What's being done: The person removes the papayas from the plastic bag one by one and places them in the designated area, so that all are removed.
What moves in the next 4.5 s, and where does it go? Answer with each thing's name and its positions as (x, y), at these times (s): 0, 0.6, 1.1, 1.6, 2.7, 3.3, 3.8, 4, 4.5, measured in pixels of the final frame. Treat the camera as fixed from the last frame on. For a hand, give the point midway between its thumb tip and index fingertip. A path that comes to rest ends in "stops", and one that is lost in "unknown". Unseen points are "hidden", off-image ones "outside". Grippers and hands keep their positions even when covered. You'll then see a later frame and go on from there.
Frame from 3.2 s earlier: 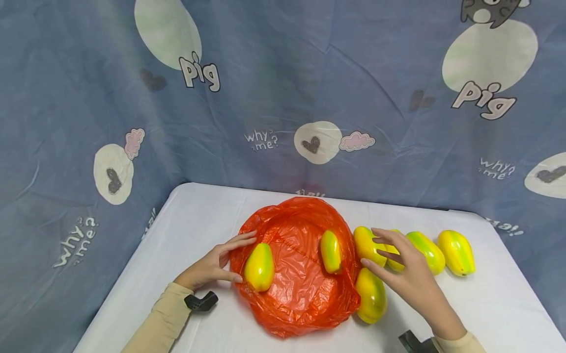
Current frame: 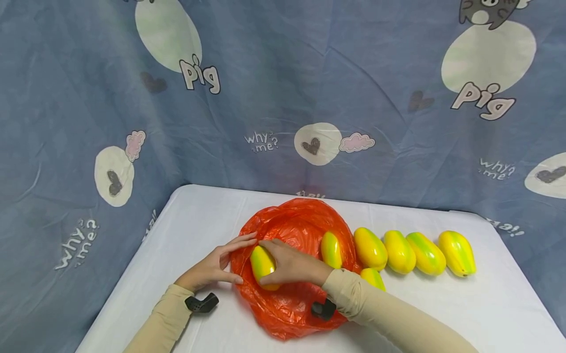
yellow-green papaya: (265, 269) (271, 265) (281, 252) (295, 242) (338, 244) (364, 252) (383, 256) (388, 260) (404, 271)
right hand: (251, 260) (256, 256) (266, 244) (281, 233) (327, 235) (355, 242) (374, 247) (379, 250) (393, 261)

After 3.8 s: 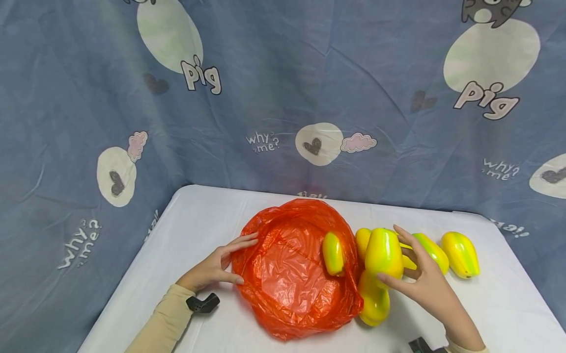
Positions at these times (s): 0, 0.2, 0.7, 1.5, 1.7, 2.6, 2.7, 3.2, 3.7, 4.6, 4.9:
yellow-green papaya: (385, 257) (390, 260) (406, 271) (408, 296) (407, 301) stops
right hand: (376, 248) (380, 251) (395, 262) (394, 286) (392, 289) (392, 287) (392, 287) (400, 279) (393, 262) (356, 248) (336, 249)

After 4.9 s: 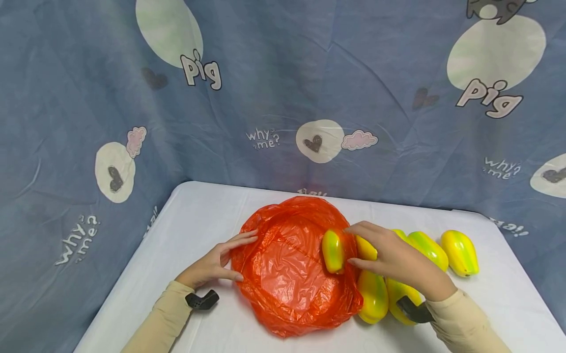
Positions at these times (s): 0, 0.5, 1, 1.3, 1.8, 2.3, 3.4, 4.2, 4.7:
yellow-green papaya: (333, 252) (334, 252) (333, 254) (330, 254) (325, 255) (327, 260) (324, 270) (327, 262) (334, 254)
right hand: (336, 247) (318, 252) (321, 250) (316, 247) (315, 249) (313, 251) (306, 262) (310, 255) (318, 246)

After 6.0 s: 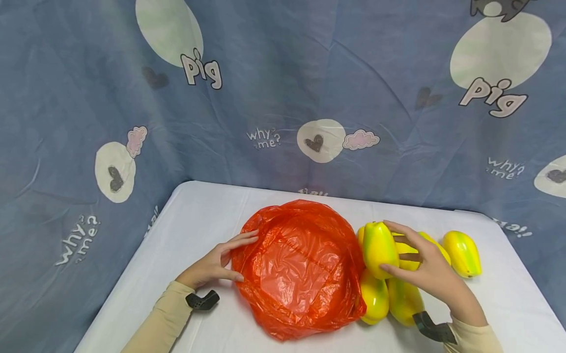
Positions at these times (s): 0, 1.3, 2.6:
yellow-green papaya: (380, 250) (431, 271) (438, 296)
right hand: (373, 242) (421, 261) (424, 280)

